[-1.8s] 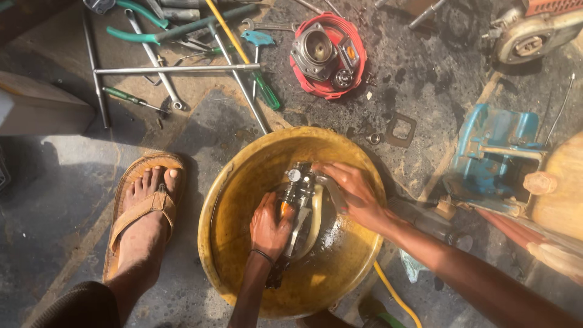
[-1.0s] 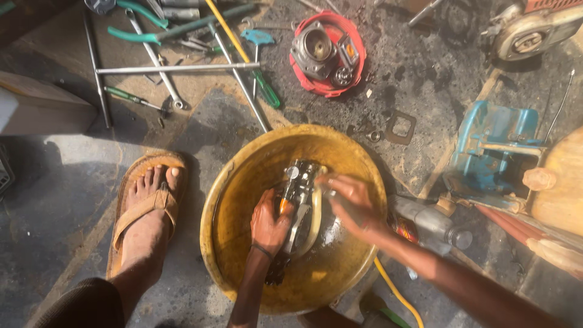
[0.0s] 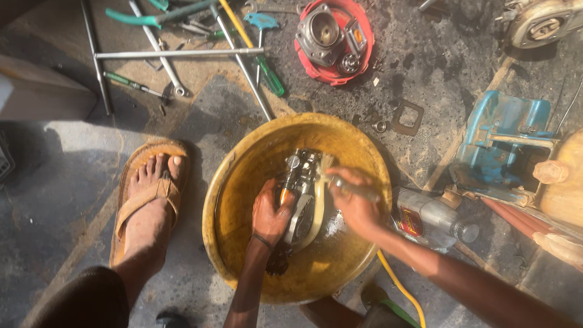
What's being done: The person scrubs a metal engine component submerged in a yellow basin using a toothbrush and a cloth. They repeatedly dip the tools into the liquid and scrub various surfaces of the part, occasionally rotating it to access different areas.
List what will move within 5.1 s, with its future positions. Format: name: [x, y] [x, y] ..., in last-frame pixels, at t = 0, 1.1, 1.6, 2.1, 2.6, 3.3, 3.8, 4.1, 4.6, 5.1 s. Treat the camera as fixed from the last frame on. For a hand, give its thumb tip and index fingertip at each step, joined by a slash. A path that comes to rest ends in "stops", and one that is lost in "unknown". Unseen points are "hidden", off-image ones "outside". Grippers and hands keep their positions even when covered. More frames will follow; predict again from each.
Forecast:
long-handled cleaning brush: [349, 186] [357, 168] [349, 172] [354, 188] [347, 263] [364, 242] [348, 279] [350, 229] [346, 231] [376, 221]
left hand: [290, 198]/[275, 184] [291, 199]/[277, 186] [289, 197]/[279, 188] [287, 197]/[278, 187] [291, 195]/[275, 181] [287, 198]/[281, 189] [287, 191]/[273, 184] [287, 190]/[285, 184] stops
right hand: [330, 182]/[328, 168] [337, 174]/[330, 166] [335, 174]/[323, 157] [339, 183]/[322, 166] [334, 242]/[315, 229] [345, 231]/[330, 219] [330, 266]/[323, 251] [350, 219]/[334, 200] [347, 223]/[333, 212] [342, 229]/[329, 216]

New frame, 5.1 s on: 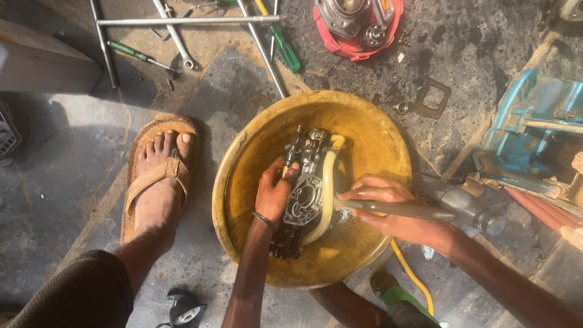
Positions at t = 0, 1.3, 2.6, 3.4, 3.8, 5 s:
long-handled cleaning brush: [392, 208] [339, 237] [339, 209] [383, 246] [336, 268] [329, 273]
left hand: [295, 167]/[283, 161] [298, 163]/[298, 163] [295, 166]/[296, 163] [296, 165]/[299, 162] [294, 165]/[297, 161] [296, 168]/[299, 166]
right hand: [355, 214]/[341, 200] [323, 227]/[305, 204] [326, 206]/[309, 192] [350, 244]/[337, 230] [317, 261]/[304, 240] [310, 259]/[305, 252]

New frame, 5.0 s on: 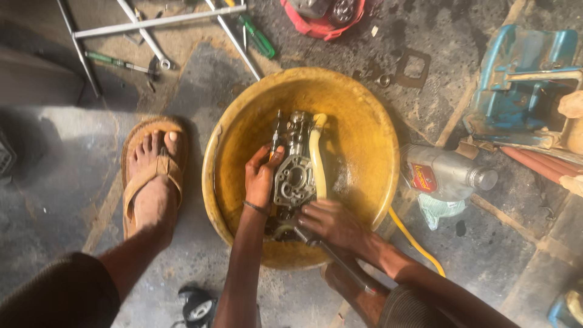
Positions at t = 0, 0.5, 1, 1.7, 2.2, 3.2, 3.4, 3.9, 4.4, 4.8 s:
long-handled cleaning brush: [328, 251] [351, 232] [368, 159] [331, 244] [319, 245] [372, 237] [381, 230] [399, 235] [422, 276] [388, 258]
left hand: [281, 148]/[285, 146] [280, 149]/[284, 143] [281, 148]/[284, 144] [281, 147]/[284, 143] [282, 148]/[283, 143] [279, 145]/[279, 139] [292, 160]/[270, 140] [297, 170]/[267, 149] [287, 162]/[289, 152] [289, 168]/[287, 152]
right hand: [308, 239]/[301, 233] [321, 232]/[314, 218] [351, 152]/[352, 137] [322, 233]/[309, 223] [308, 239]/[298, 226] [357, 226]/[345, 210] [357, 219]/[353, 202] [365, 226]/[369, 221] [373, 261]/[370, 254] [363, 248]/[350, 239]

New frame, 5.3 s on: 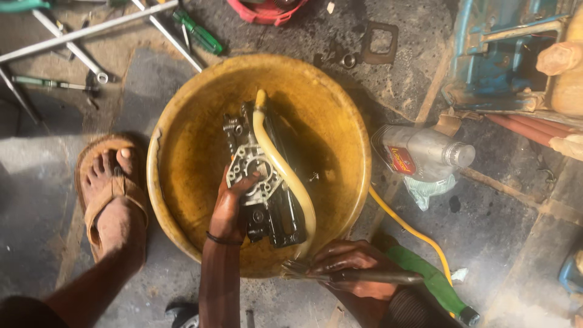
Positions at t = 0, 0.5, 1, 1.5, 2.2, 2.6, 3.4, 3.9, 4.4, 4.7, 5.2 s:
metal engine part with yellow hose: [266, 178] [262, 175] [265, 171] [264, 172] [260, 174] [276, 200] [276, 211] [274, 217] [268, 218] [258, 213] [269, 192]
long-handled cleaning brush: [351, 274] [354, 257] [337, 247] [322, 252] [295, 238] [363, 194] [322, 248] [322, 247] [307, 170] [302, 169] [327, 116]
left hand: [255, 174]/[250, 157] [254, 176]/[249, 155] [262, 182]/[243, 153] [263, 185]/[238, 158] [233, 254]/[222, 240] [210, 308]/[203, 285] [247, 291]/[244, 283] [244, 287]/[234, 267] [234, 297]/[220, 280] [218, 283]/[202, 268] [216, 256]/[192, 227]
right hand: [345, 275]/[330, 265] [324, 269]/[310, 260] [309, 267]/[291, 255] [300, 260]/[290, 251] [275, 228]/[260, 222] [320, 207]/[308, 188] [296, 264]/[291, 236] [294, 259]/[292, 236] [295, 166]/[287, 147] [288, 162]/[271, 148] [315, 120]/[296, 94]

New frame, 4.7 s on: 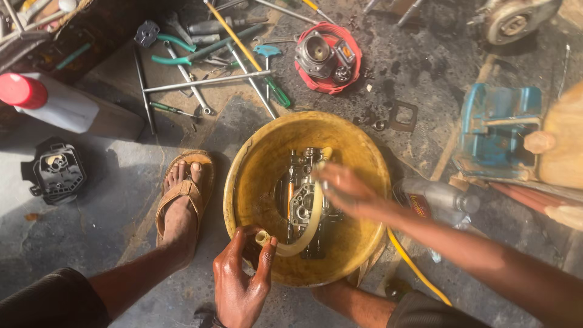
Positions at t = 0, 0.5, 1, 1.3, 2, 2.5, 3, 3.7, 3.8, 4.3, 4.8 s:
metal engine part with yellow hose: [308, 202] [311, 202] [312, 188] [320, 198] [306, 204] [304, 201] [302, 200] stops
long-handled cleaning brush: [339, 191] [366, 147] [422, 195] [371, 207] [338, 257] [358, 182] [343, 186] [335, 182] [325, 182] [327, 188] [334, 171]
left hand: [273, 242]/[262, 230] [261, 243]/[250, 214] [335, 205]/[296, 168] [330, 212]/[298, 171] [304, 213]/[294, 167] [306, 212]/[296, 162] [309, 211]/[301, 160] [306, 207]/[301, 158] stops
right hand: [329, 183]/[318, 172] [358, 148]/[348, 130] [399, 187]/[385, 171] [364, 202]/[357, 184] [337, 231]/[329, 223] [322, 176]/[319, 164] [325, 172]/[316, 160] [321, 173]/[317, 149] [316, 171]/[311, 151] [324, 173]/[313, 148] [324, 164]/[321, 141]

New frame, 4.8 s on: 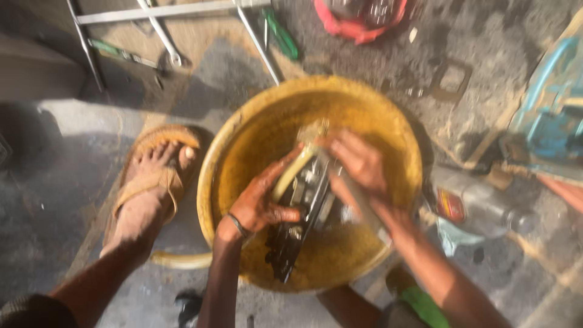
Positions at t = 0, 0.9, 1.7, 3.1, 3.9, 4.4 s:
long-handled cleaning brush: [348, 185] [383, 169] [394, 160] [348, 228] [364, 188] [343, 236]
right hand: [335, 168]/[333, 141] [349, 153]/[340, 137] [353, 133]/[355, 123] [351, 191]/[331, 173] [352, 184]/[350, 150] [335, 212]/[333, 181]

